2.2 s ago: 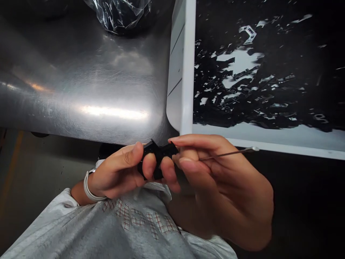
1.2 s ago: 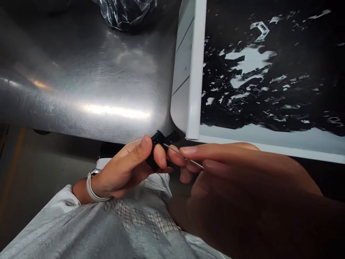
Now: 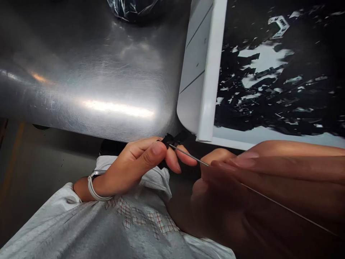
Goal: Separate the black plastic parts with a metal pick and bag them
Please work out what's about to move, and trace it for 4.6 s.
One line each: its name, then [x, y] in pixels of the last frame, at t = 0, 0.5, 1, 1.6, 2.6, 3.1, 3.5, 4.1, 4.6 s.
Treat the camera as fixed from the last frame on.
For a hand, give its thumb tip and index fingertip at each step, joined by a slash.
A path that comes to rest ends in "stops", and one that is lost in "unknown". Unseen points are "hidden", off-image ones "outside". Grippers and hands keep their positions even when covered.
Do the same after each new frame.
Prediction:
thin metal pick: hidden [235, 182] [237, 181] hidden hidden [261, 168] [246, 171] [230, 166] [225, 159]
black plastic parts, first bunch: [170, 144] [168, 141] [166, 139] [166, 141] [171, 147] [182, 163] [183, 173] [178, 166] [180, 165]
left hand: [165, 135]/[176, 177] [163, 134]/[173, 175] [160, 132]/[169, 171] [158, 135]/[169, 172] [163, 130]/[149, 169] [171, 140]/[149, 187] [179, 161]/[158, 200] [160, 143]/[143, 185] [169, 142]/[151, 183]

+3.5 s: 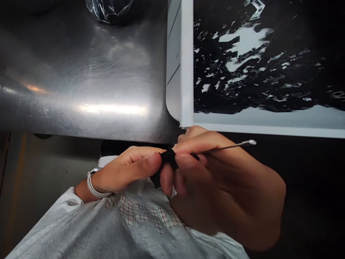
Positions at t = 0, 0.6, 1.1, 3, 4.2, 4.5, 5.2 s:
thin metal pick: [218, 149] [207, 147] [203, 141] [209, 147] [188, 146] [196, 147] [201, 140]
black plastic parts, first bunch: [168, 160] [163, 155] [165, 153] [168, 158] [162, 158] [165, 158] [173, 160]
left hand: [161, 149]/[151, 190] [142, 134]/[136, 178] [150, 132]/[143, 175] [152, 140]/[164, 188] [155, 152]/[145, 185] [156, 156]/[157, 185] [174, 177]/[189, 198]
right hand: [174, 151]/[176, 168] [180, 142]/[177, 168] [185, 138]/[173, 154] [178, 153]/[169, 143] [155, 157]/[152, 138] [167, 152]/[162, 143] [182, 138]/[165, 149]

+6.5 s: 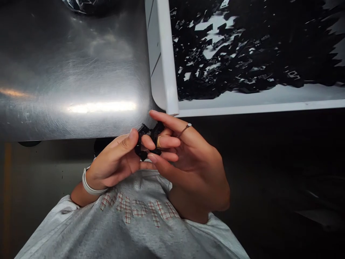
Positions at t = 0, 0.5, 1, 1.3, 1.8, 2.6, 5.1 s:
thin metal pick: [180, 134] [183, 137] [182, 138] [188, 139] [186, 130] [214, 144] hidden
left hand: [142, 126]/[145, 155] [142, 128]/[152, 148] [144, 128]/[153, 147] [145, 131]/[151, 151] [143, 128]/[158, 148] [137, 129]/[147, 147] unknown
right hand: [142, 154]/[145, 117] [140, 161]/[145, 114] [147, 158]/[141, 117] [144, 166]/[146, 121] [150, 140]/[148, 127] [147, 167]/[180, 132] unknown

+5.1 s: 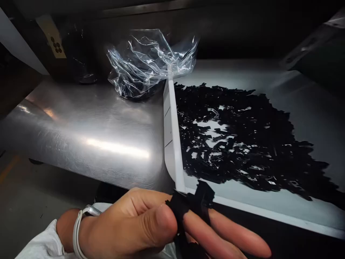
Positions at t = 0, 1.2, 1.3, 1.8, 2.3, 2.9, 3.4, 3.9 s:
thin metal pick: hidden [238, 236] [231, 245] [242, 255] outside [189, 233] [181, 214] [182, 217]
black plastic parts, second bunch: hidden hidden hidden [204, 125] [230, 117] [158, 191] [150, 188] [149, 189]

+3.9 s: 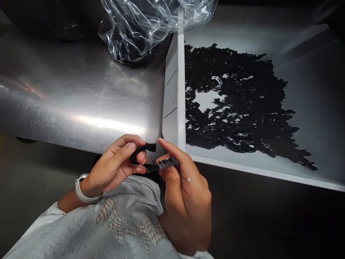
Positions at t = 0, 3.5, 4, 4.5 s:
thin metal pick: [183, 178] hidden [211, 182] [205, 180]
left hand: [141, 142]/[143, 145] [145, 154]/[161, 185] [142, 152]/[158, 182] [143, 152]/[158, 180]

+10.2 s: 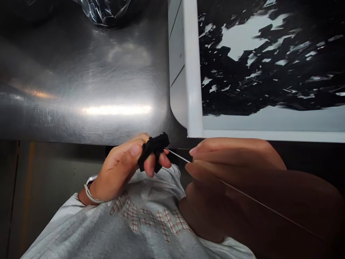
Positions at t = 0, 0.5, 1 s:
left hand: [133, 139]/[146, 180] [130, 140]/[146, 180] [146, 137]/[129, 171]

